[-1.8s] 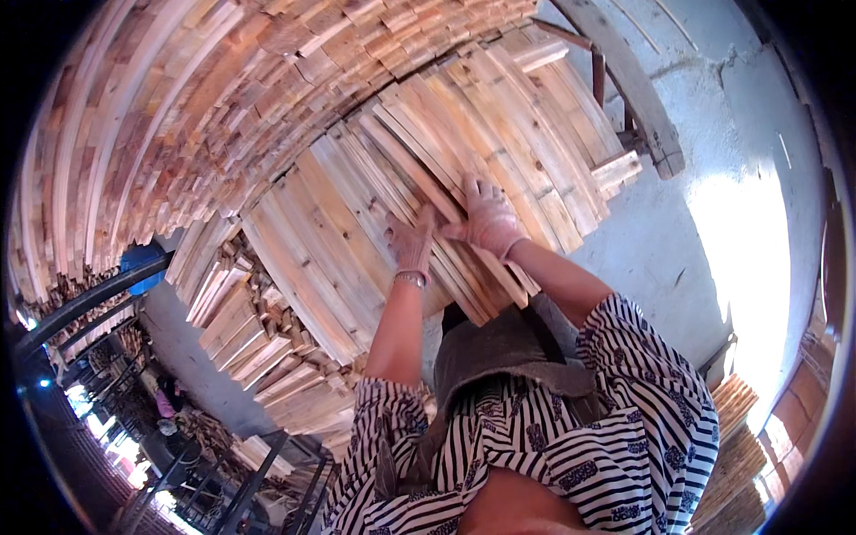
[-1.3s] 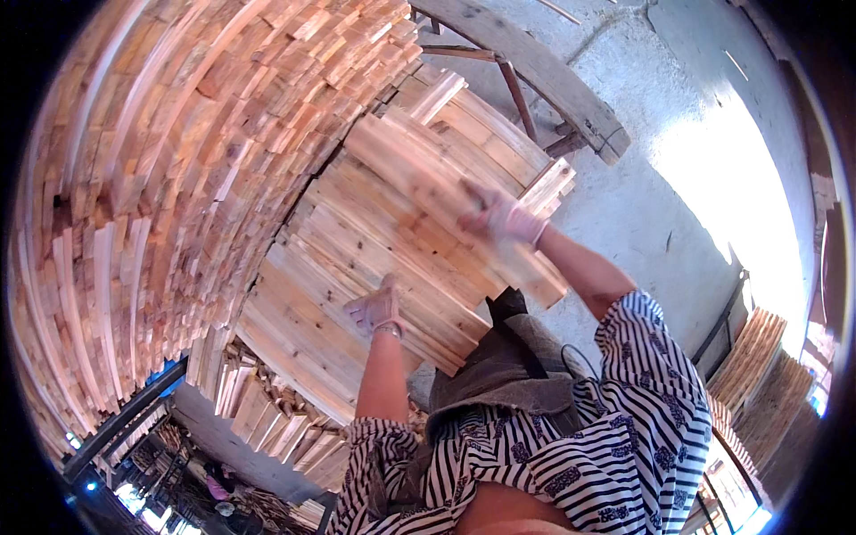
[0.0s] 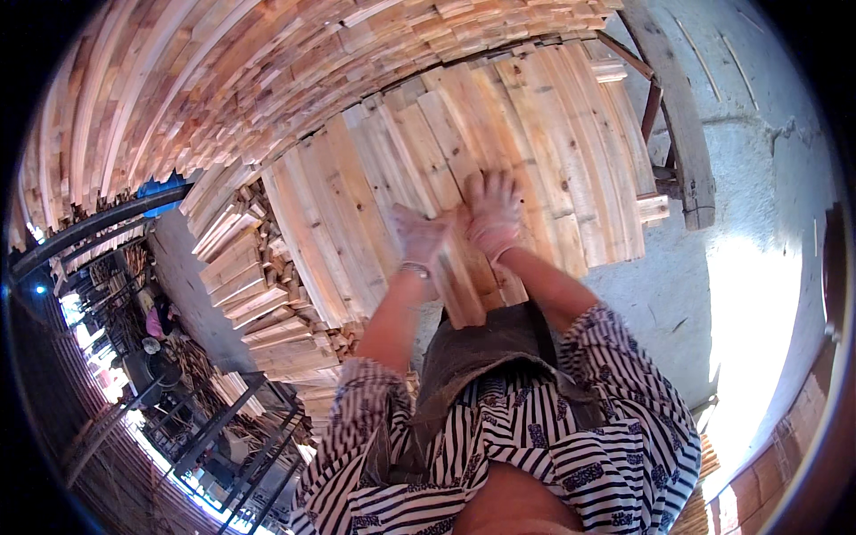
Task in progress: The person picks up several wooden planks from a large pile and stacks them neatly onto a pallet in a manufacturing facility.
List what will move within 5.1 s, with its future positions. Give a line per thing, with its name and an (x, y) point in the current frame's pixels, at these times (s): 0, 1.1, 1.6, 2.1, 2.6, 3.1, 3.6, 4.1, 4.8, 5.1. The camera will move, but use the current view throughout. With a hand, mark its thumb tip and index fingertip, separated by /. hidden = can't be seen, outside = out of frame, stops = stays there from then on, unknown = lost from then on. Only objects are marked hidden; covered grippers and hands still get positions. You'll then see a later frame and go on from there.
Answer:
bundle of wooden planks: (455, 194) (499, 146) (535, 119) stops
wooden plank: hidden hidden (573, 160) (647, 117) (673, 134) (600, 284) (574, 273) (535, 267) (400, 287) (403, 288)
left hand: (450, 213)/(396, 206) (422, 207)/(371, 199) (580, 160)/(564, 145) (520, 191)/(476, 146) (522, 198)/(479, 145) (478, 225)/(460, 197) (421, 291)/(418, 271) (427, 314)/(425, 285) (402, 269)/(394, 266) (392, 279)/(395, 265)
right hand: (467, 203)/(478, 172) (629, 143)/(635, 112) (575, 165)/(580, 136) (653, 110)/(652, 107) (670, 127)/(684, 116) (604, 272)/(597, 267) (581, 255)/(567, 251) (530, 247)/(530, 245) (491, 298)/(485, 266) (395, 305)/(384, 279)

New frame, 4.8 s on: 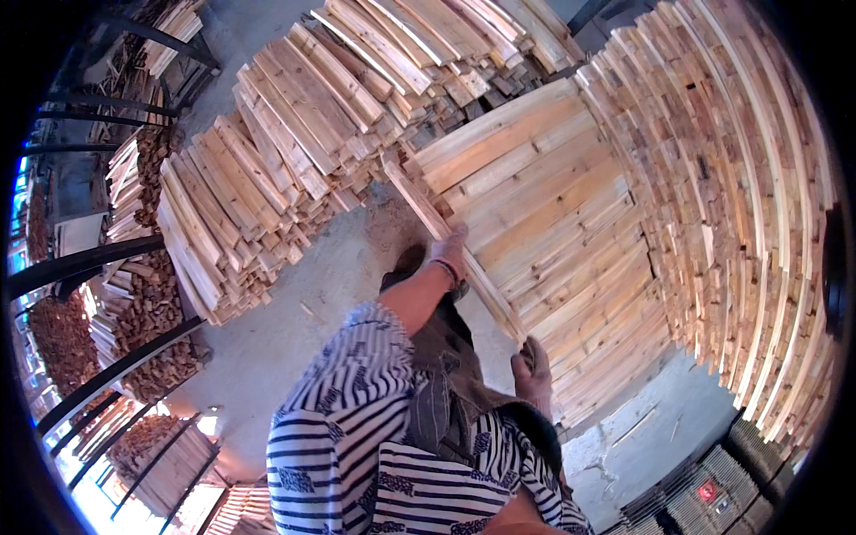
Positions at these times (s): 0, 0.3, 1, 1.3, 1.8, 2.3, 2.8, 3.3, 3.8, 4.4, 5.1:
wooden plank: (452, 247) (441, 246) (277, 204) (293, 161) (347, 142) (482, 40) (601, 141) (605, 179) (595, 169) (589, 149) (589, 149)
wooden plank: hidden (358, 84) (318, 76) (313, 63) (360, 108) (628, 37) (654, 207) (622, 324) (643, 326) (645, 302) hidden
left hand: (467, 243)/(456, 226) (462, 239)/(465, 232) (294, 201)/(306, 208) (305, 152)/(318, 152) (365, 139)/(388, 138) (528, 134)/(535, 115) (594, 216)/(596, 187) (607, 178)/(613, 173) (593, 165)/(601, 165) (574, 203)/(580, 181) (243, 275)/(246, 288)
right hand: (511, 355)/(527, 336) (507, 285)/(522, 264) (371, 146)/(366, 111) (364, 119)/(386, 94) (414, 260)/(430, 213) (521, 176)/(599, 141) (584, 237)/(609, 218) (594, 346)/(613, 334) (619, 349)/(633, 338) (633, 312)/(652, 304) (402, 271)/(409, 252)

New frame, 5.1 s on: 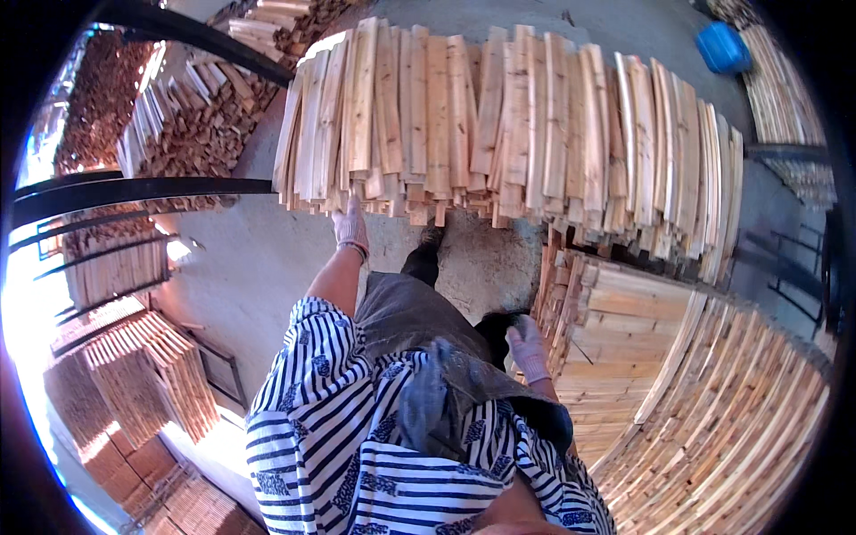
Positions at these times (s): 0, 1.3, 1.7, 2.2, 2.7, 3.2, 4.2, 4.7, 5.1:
small bundle of wooden planks: (374, 120) (373, 128) (404, 185) (539, 147) (641, 334) (614, 361) (564, 338) (576, 312) (576, 312)
left hand: (360, 198)/(345, 204) (384, 227)/(376, 223) (392, 182)/(409, 186) (518, 215)/(536, 196) (617, 366)/(631, 353) (610, 343)/(632, 334) (573, 308)/(577, 308) (554, 307)/(557, 288) (391, 216)/(385, 216)
right hand: (510, 329)/(522, 316) (374, 159)/(412, 158) (404, 244)/(433, 234) (493, 250)/(550, 229) (616, 359)/(645, 365) (606, 406)/(620, 408) (546, 427)/(556, 422) (548, 382)/(563, 373) (466, 267)/(473, 259)

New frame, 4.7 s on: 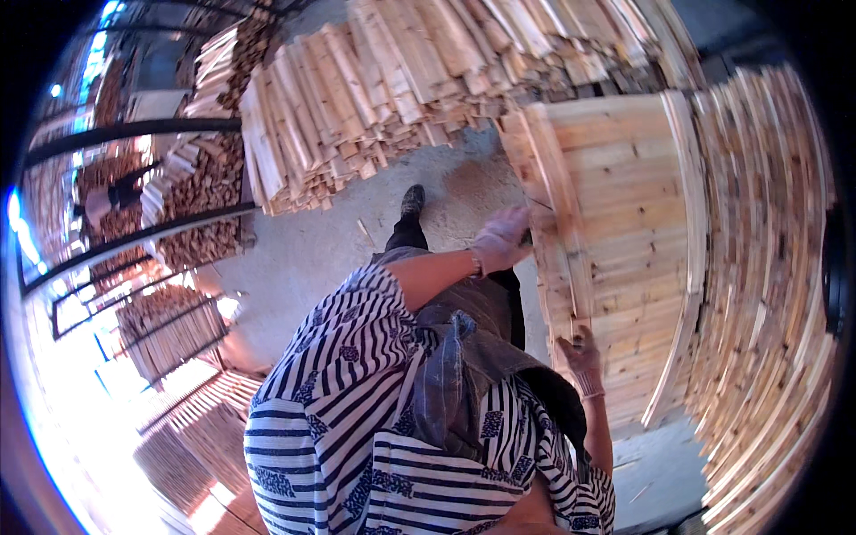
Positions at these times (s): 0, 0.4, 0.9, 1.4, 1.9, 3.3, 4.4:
bundle of wooden planks: hidden (305, 103) (305, 103) (292, 135) (277, 131) (291, 144) (598, 224)
left hand: (531, 243)/(528, 219) (326, 201)/(324, 203) (283, 168)/(277, 187) (289, 161)/(285, 183) (279, 166)/(283, 171) (269, 161)/(287, 160) (585, 179)/(586, 170)
right hand: (558, 343)/(578, 327) (405, 226)/(418, 215) (337, 142)/(335, 164) (332, 149)/(324, 158) (311, 149)/(315, 159) (292, 174)/(330, 140) (596, 248)/(618, 273)

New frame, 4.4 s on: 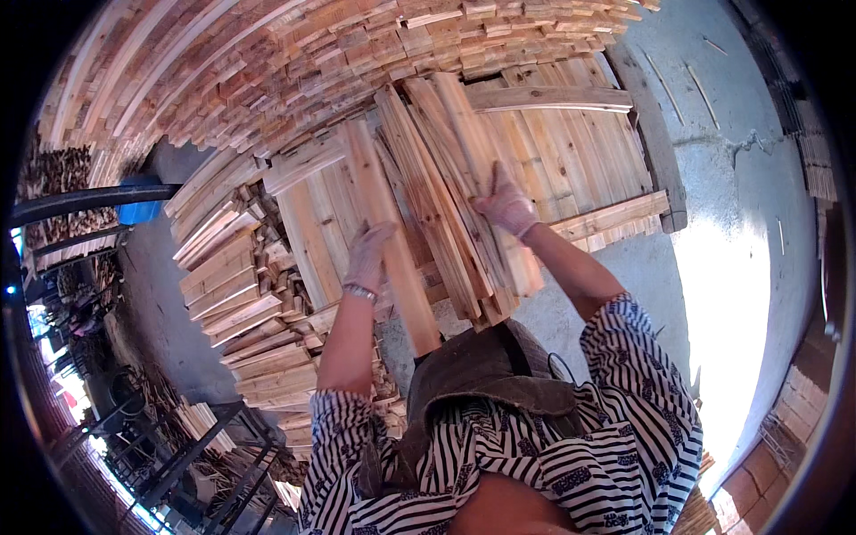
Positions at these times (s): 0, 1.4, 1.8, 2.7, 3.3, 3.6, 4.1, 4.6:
bundle of wooden planks: (441, 201) (422, 222) (384, 236) (384, 229) (401, 222) (369, 230) (342, 247) (336, 234)
left hand: (388, 231)/(382, 224) (342, 268)/(323, 247) (323, 260)/(295, 249) (325, 258)/(306, 247) (405, 212)/(399, 215) (388, 210)/(363, 203) (318, 271)/(308, 266) (313, 258)/(303, 247)
right hand: (469, 203)/(499, 163) (469, 214)/(486, 172) (434, 239)/(448, 199) (436, 215)/(472, 175) (458, 203)/(475, 179) (426, 203)/(444, 182) (381, 240)/(406, 207) (372, 222)/(398, 189)

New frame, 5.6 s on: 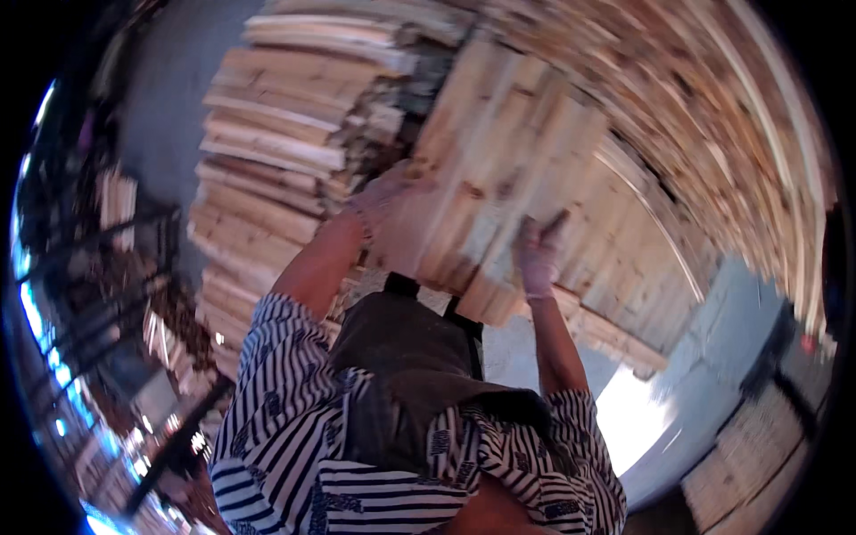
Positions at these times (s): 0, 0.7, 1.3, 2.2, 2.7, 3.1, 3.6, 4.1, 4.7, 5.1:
bundle of wooden planks: hidden (249, 259) (249, 259) (264, 311) (238, 342) (253, 340) (282, 342) (284, 374) (269, 385) (375, 358)
left hand: (429, 182)/(430, 165) (425, 175)/(404, 153) (331, 391)/(340, 380) (299, 344)/(312, 344) (268, 362)/(273, 359) (314, 353)/(303, 361) (320, 365)/(336, 349) (336, 398)/(355, 383) (285, 390)/(297, 365) (326, 363)/(343, 327)
right hand: (532, 220)/(565, 216) (540, 194)/(578, 194) (391, 324)/(396, 314) (307, 297)/(336, 281) (298, 340)/(319, 313) (320, 331)/(331, 315) (345, 323)/(358, 306) (349, 361)/(365, 363) (316, 365)/(314, 357) (420, 364)/(404, 342)

